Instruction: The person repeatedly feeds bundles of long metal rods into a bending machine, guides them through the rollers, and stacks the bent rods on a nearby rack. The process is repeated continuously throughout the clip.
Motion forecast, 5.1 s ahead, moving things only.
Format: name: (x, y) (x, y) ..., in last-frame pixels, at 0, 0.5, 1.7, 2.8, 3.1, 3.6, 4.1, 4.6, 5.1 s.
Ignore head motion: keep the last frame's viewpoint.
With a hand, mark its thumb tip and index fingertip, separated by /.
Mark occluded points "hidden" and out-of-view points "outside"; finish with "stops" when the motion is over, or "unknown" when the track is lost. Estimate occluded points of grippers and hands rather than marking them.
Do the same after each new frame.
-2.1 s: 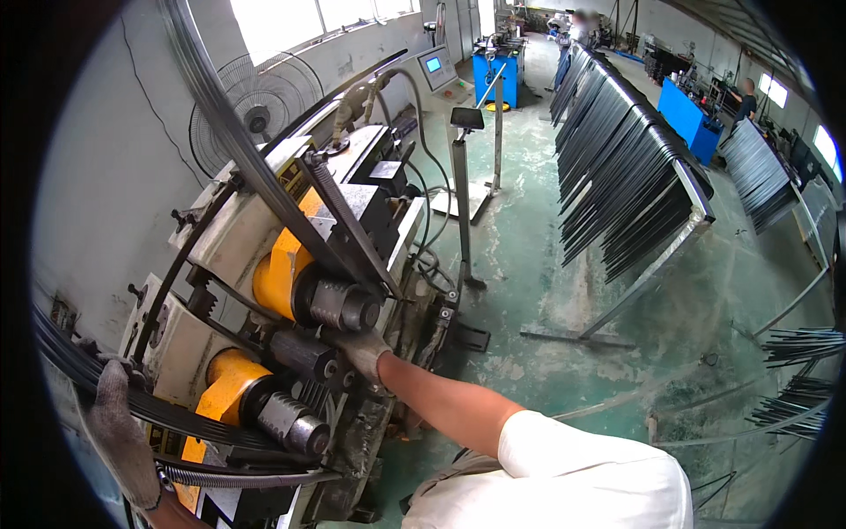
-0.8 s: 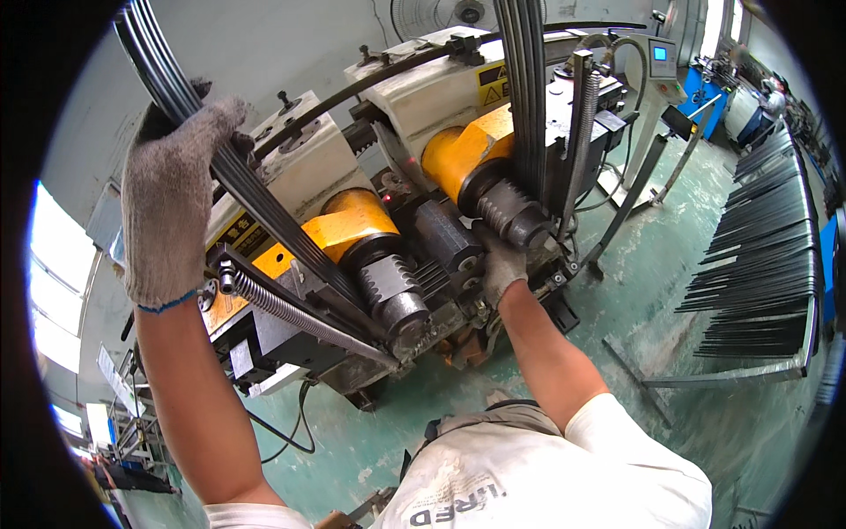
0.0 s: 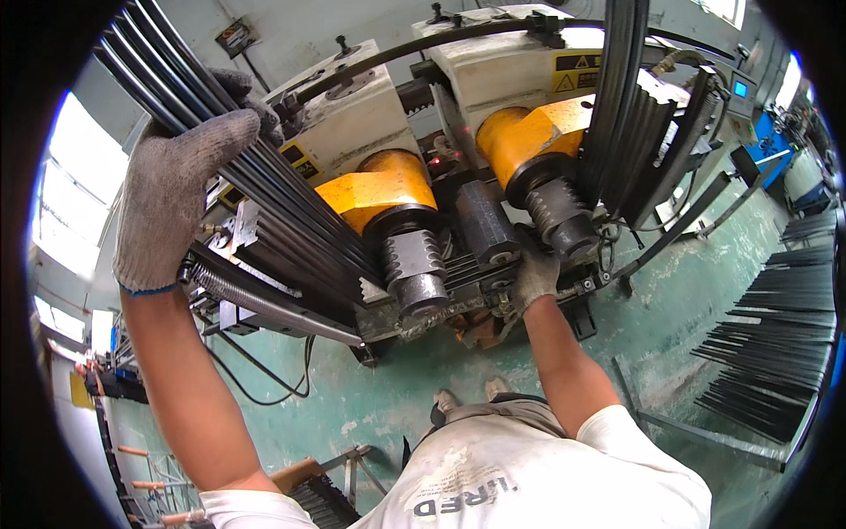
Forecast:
bundle of dark metal rods: (463, 270) (454, 263) outside hidden hidden hidden hidden hidden hidden
left hand: (246, 139)/(243, 110) (223, 149)/(254, 124) outside unknown
right hand: (518, 232)/(523, 223) (520, 235)/(524, 222) (409, 360)/(405, 339) unknown

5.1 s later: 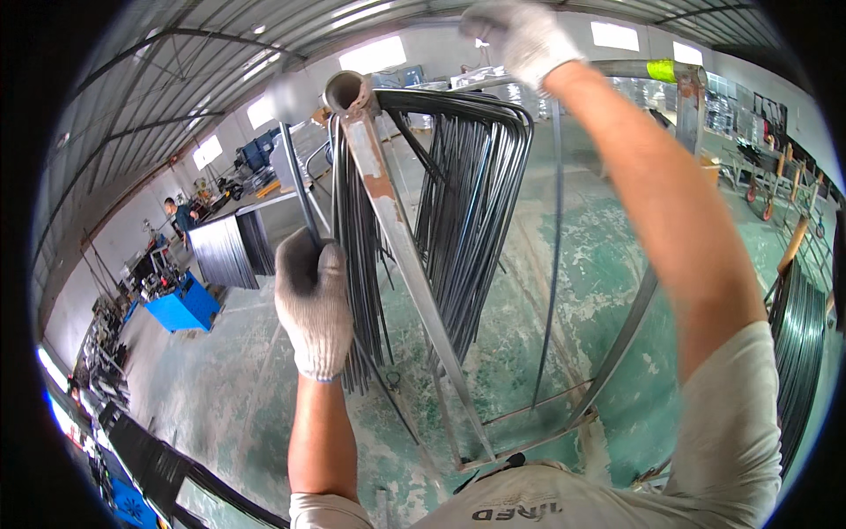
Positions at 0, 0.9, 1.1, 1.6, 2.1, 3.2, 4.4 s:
single U-shaped metal rod: (482, 26) (392, 96) (387, 102) hidden hidden hidden hidden
bundle of dark metal rods: hidden hidden hidden hidden hidden (775, 436) (767, 469)
left hand: (324, 252)/(311, 238) (410, 307)/(370, 275) (428, 299)/(392, 260) (418, 298)/(396, 270) (437, 393)/(432, 386) (738, 485)/(739, 480) (746, 492)/(741, 497)
right hand: (464, 32)/(459, 28) (404, 98)/(398, 93) (401, 102)/(391, 100) (468, 249)/(478, 224) (692, 514)/(705, 514) (723, 504)/(720, 514) outside

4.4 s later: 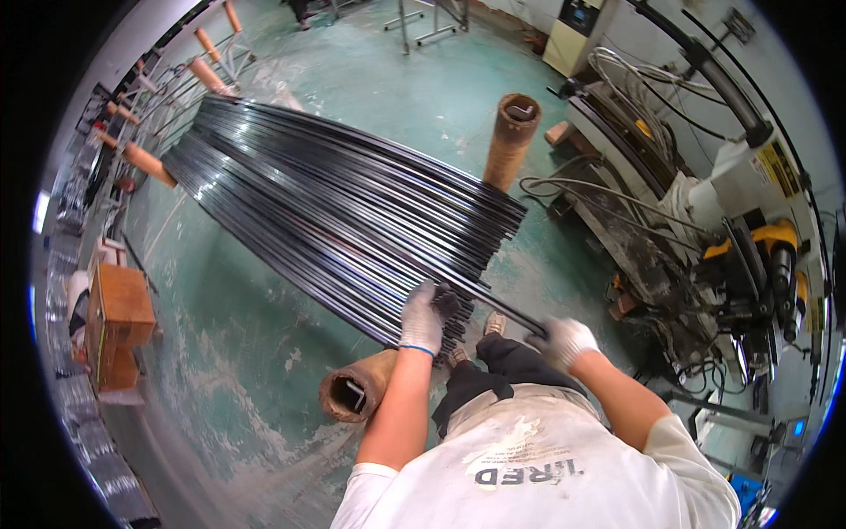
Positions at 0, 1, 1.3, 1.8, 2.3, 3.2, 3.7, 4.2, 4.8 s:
bundle of dark metal rods: (390, 251) (723, 298) (753, 293) (755, 279) (741, 269) (727, 276) (746, 254) (723, 245) (727, 239)
left hand: (426, 283)/(433, 283) (723, 210)/(719, 201) (729, 116)/(725, 114) (672, 112)/(675, 123) (678, 130)/(681, 137) (688, 142)/(691, 149) (711, 172)/(713, 176) (596, 61)/(600, 63) (596, 59)/(590, 52)
right hand: (532, 341)/(550, 338) (726, 350)/(728, 341) (748, 358)/(744, 354) (772, 328)/(768, 326) (762, 319)/(759, 310) (738, 349)/(731, 347) (727, 338)/(720, 340) (685, 348)/(680, 349) (676, 365)/(672, 364)

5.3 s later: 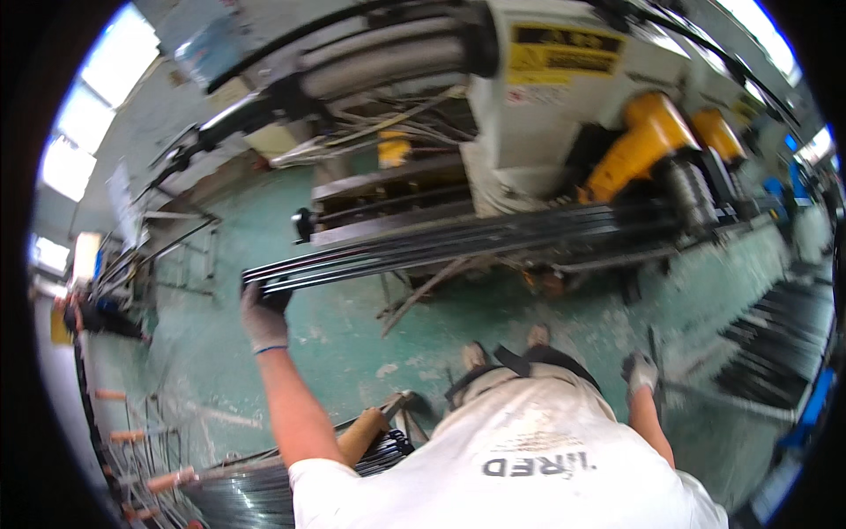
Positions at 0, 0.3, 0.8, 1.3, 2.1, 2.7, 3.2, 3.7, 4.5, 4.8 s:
bundle of dark metal rods: (582, 227) (613, 229) (605, 269) (591, 249) (628, 198) (630, 208) (614, 202) (606, 209) (612, 204) (611, 203)
left hand: (252, 282)/(254, 269) (241, 286)/(252, 271) (348, 311)/(364, 299) (439, 275)/(451, 270) (400, 251)/(421, 220) (466, 13)/(428, 12) (733, 10)/outside (754, 40)/(728, 24) (769, 54)/(751, 30) unknown
right hand: (637, 351)/(633, 354) (623, 330)/(620, 333) (624, 292)/(626, 294) (628, 296)/(626, 300) (710, 220)/(700, 215) (710, 190)/(696, 184) (708, 185)/(701, 179) stops

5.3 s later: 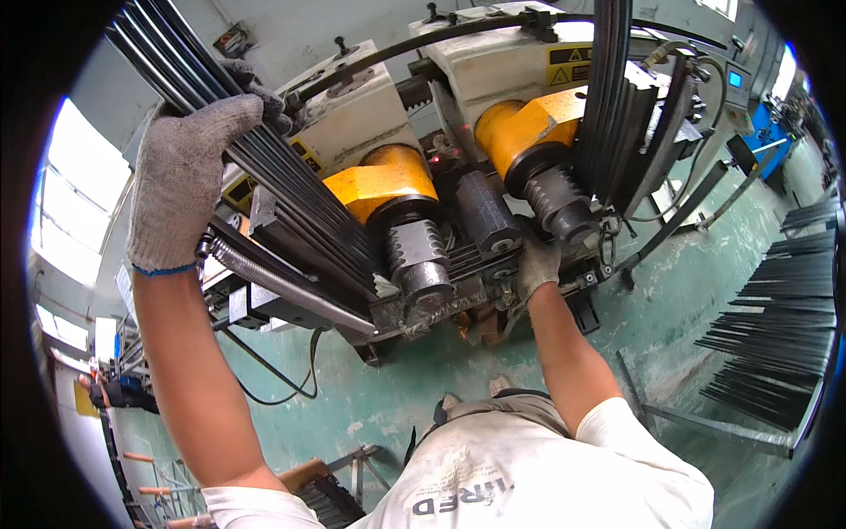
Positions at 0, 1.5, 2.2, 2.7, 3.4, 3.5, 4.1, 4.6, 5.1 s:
bundle of dark metal rods: (467, 259) (513, 299) outside hidden hidden hidden hidden hidden hidden
left hand: (242, 116)/(252, 105) (278, 114)/(285, 112) unknown
right hand: (517, 222)/(522, 212) (530, 208)/(515, 208) (341, 455)/(327, 439) unknown

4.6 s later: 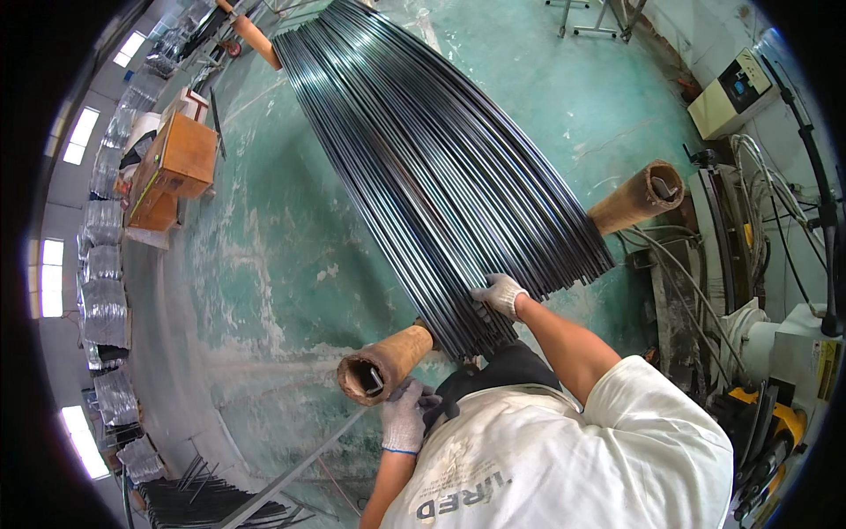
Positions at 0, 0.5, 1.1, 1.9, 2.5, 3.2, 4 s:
bundle of dark metal rods: (416, 198) (485, 287) (600, 420) (748, 443) (755, 427) (753, 428) (761, 414)
left hand: (414, 383)/(421, 382) (469, 309)/(480, 315) (575, 301)/(583, 299) (794, 276)/(791, 275) (776, 299)/(775, 308) (778, 314)/(777, 320) (783, 328)/(781, 335)
right hand: (473, 292)/(487, 279) (568, 444)/(582, 439) (626, 514)/(629, 513) (719, 504)/(717, 498) (745, 479)/(746, 471) (732, 484)/(732, 477) (698, 464)/(692, 463)

